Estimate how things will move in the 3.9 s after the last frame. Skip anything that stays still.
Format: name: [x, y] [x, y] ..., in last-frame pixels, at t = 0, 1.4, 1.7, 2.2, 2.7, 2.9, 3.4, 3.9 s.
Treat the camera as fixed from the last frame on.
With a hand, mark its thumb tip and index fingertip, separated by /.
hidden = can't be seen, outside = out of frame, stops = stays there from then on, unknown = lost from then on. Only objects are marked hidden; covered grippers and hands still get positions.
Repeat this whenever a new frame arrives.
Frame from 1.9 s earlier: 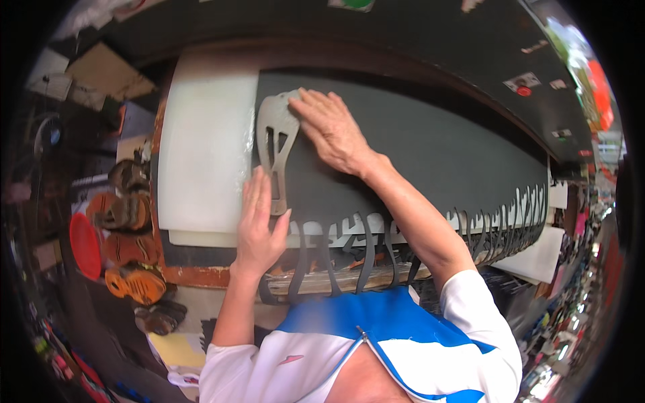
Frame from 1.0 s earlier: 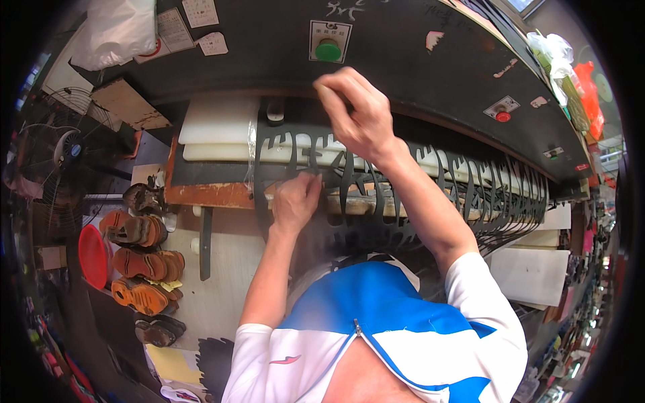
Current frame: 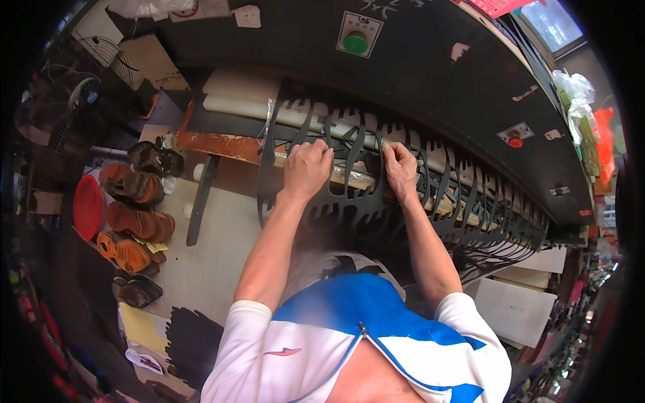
metal cutting die: hidden [355, 159] [352, 158] [372, 189] [400, 177] [369, 172] [348, 160] [358, 175]
large black sheet with cutouts: [393, 156] [428, 209] stops
sliding press table with worn orange edge: [220, 144] [209, 240] stops
black fork-shaped cut piece: hidden [354, 147] [352, 142] [218, 152] hidden hidden hidden hidden
left hand: [330, 151]/[323, 153] [311, 140]/[309, 124] [324, 161]/[347, 147] [174, 140]/[196, 125] [160, 312]/[155, 312] [162, 247]/[152, 230] [322, 209]/[319, 169] [335, 227]/[328, 182]
right hand: [383, 146]/[383, 152] [345, 174]/[393, 115] [323, 189]/[369, 131] [355, 209]/[410, 166] [372, 211]/[456, 96] [388, 172]/[359, 135] [367, 182]/[373, 152] [372, 207]/[371, 177]

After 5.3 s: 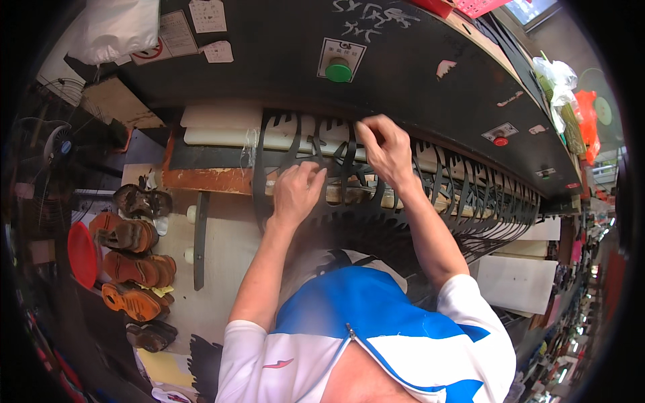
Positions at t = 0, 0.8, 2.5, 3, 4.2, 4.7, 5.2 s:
metal cutting die: hidden hidden [300, 99] [339, 120] [292, 80] [371, 100] [281, 77]
large black sheet with cutouts: [403, 171] [390, 164] outside stops
sliding press table with worn orange edge: [207, 180] [202, 177] [74, 276] stops
black fork-shaped cut piece: hidden hidden [255, 53] [51, 258] hidden hidden hidden
left hand: [323, 174]/[316, 170] [325, 171]/[316, 159] [202, 126]/[224, 103] unknown
right hand: [360, 126]/[362, 129] [355, 153]/[358, 148] [316, 56]/[317, 12] [288, 203]/[334, 90] [253, 50]/[287, 4] [360, 22]/outside [259, 39]/outside

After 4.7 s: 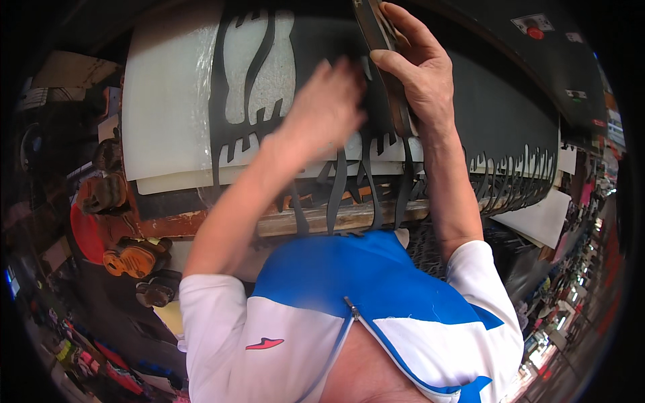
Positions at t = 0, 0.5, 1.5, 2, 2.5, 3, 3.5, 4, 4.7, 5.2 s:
metal cutting die: [388, 71] [318, 54] [328, 58] [328, 58] [328, 58] [328, 58] [328, 58] [337, 81] [384, 174] [400, 192]
large black sheet with cutouts: [403, 116] [403, 116] [455, 105] [488, 136] [507, 166] [478, 140] [444, 133] stops
white plastic cutting boards: [169, 106] [169, 106] [176, 105] [175, 77] [182, 105] stops
sliding press table with worn orange edge: [176, 227] [176, 227] [184, 219] [176, 165] [172, 160] [173, 150] [197, 223] stops
black fork-shaped cut piece: hidden hidden hidden hidden hidden hidden hidden hidden [380, 226] [182, 297]
left hand: [353, 115]/[358, 84] [325, 117]/[294, 68] [324, 208]/[325, 208] [342, 159]/[336, 163] [388, 167]/[386, 154] [374, 182]/[381, 174] [342, 237]/[344, 204] [275, 66]/[283, 42] [329, 232]/[372, 185] [188, 287]/[188, 284]
right hand: [369, 54]/[381, 7] [304, 49]/[299, 17] [375, 105]/[376, 93] outside [424, 138]/[426, 137] [426, 141]/[424, 139] [352, 69]/[388, 31] [321, 69]/[365, 17] [353, 240]/[408, 251] [375, 248]/[447, 218]

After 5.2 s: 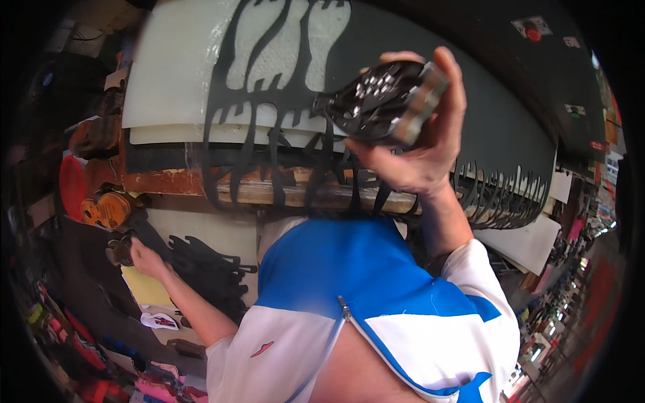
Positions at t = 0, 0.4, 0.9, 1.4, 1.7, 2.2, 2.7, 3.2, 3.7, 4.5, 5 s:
metal cutting die: [388, 101] [439, 70] [383, 30] [371, 27] [376, 23] outside outside hidden hidden [266, 56] [174, 213]
large black sheet with cutouts: [393, 121] [393, 121] [393, 121] [393, 121] [393, 121] [489, 8] outside outside [411, 36] [427, 124] [427, 124]
white plastic cutting boards: [173, 71] [173, 71] [173, 71] [173, 71] [173, 71] [179, 24] [184, 8] [168, 69] stops
sliding press table with worn orange edge: [163, 181] [163, 181] [163, 181] [163, 181] [163, 181] [155, 135] [158, 92] [169, 49] [162, 53] [158, 191] [158, 191]
left hand: [134, 238]/[136, 237] [180, 174]/[174, 160] [349, 88]/[341, 71] [354, 63]/[350, 29] [359, 64]/[356, 31] [365, 63]/[367, 43] outside outside [393, 25]/[385, 9] [309, 326]/[305, 307] [179, 311]/[123, 277]
right hand: [353, 147]/[448, 49] [422, 86]/[468, 45] [394, 55]/[364, 44] [396, 39]/[386, 16] [400, 41]/[397, 16] outside outside unknown

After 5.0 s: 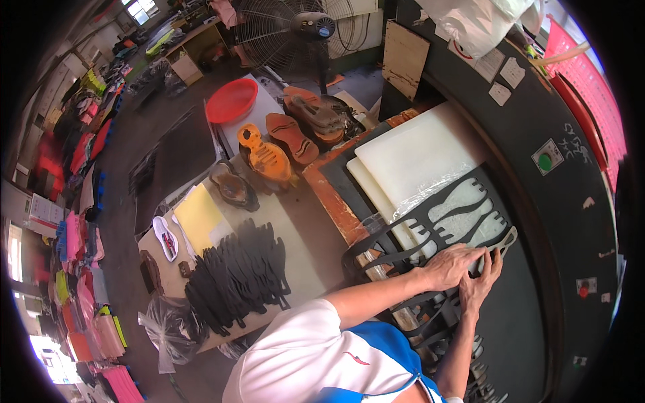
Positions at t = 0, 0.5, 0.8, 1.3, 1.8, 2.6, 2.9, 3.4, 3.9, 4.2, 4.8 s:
metal cutting die: [496, 249] [527, 255] [538, 258] [549, 268] [534, 276] [500, 267] [485, 276] [506, 268] [518, 267] [518, 261] [526, 268]
black fork-shaped cut piece: hidden [499, 265] [500, 255] [500, 255] [503, 237] [345, 223] [269, 258] hidden hidden hidden hidden
left hand: [468, 268]/[483, 245] [493, 267]/[502, 258] [494, 269]/[500, 262] [511, 263]/[514, 249] [526, 243]/[522, 243] [353, 224]/[358, 222] [257, 251]/[260, 248] [399, 217]/[402, 212] [500, 279]/[509, 260] [500, 280]/[512, 263] [494, 292]/[503, 282]
right hand: [463, 265]/[486, 250] [525, 265]/[530, 252] [551, 266]/[547, 250] [551, 286]/[554, 271] [519, 288]/[532, 277] [486, 275]/[505, 269] [471, 277]/[491, 271] [498, 283]/[512, 272] [522, 274]/[521, 260] [523, 267]/[531, 257] [519, 280]/[527, 274]

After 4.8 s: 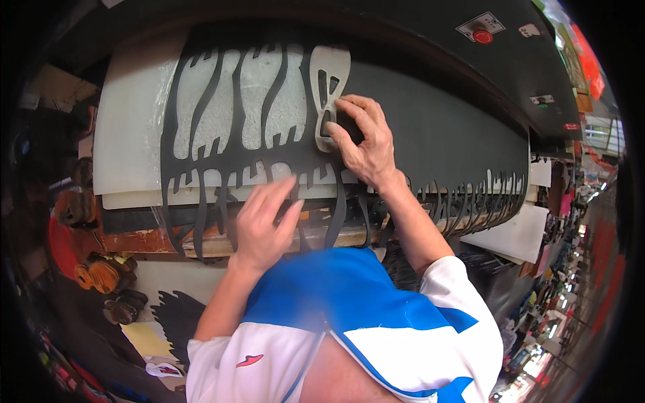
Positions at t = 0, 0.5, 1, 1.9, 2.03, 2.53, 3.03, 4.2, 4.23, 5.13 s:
metal cutting die: [329, 93] [326, 79] [326, 79] [326, 79] [326, 79] [441, 262] [488, 388] [468, 384] [462, 386] [474, 280]
large black sheet with cutouts: [393, 141] [424, 153] [383, 169] [440, 226] [447, 237] [445, 244] stops
white plastic cutting boards: [133, 121] [35, 260] [35, 302] outside outside [121, 192] stops
sliding press table with worn orange edge: [139, 242] [114, 258] [101, 224] [145, 291] [158, 311] [172, 339] stops
black fork-shaped cut piece: hidden hidden hidden hidden hidden hidden [488, 386] outside outside hidden
left hand: [297, 201]/[292, 175] [315, 322]/[313, 328] [289, 300]/[283, 298] [424, 347]/[431, 341] [416, 362]/[422, 357] [428, 346]/[433, 320] [410, 261]/[414, 228] outside outside [451, 323]/[460, 305]
right hand: [336, 123]/[343, 99] [438, 210]/[445, 181] unknown

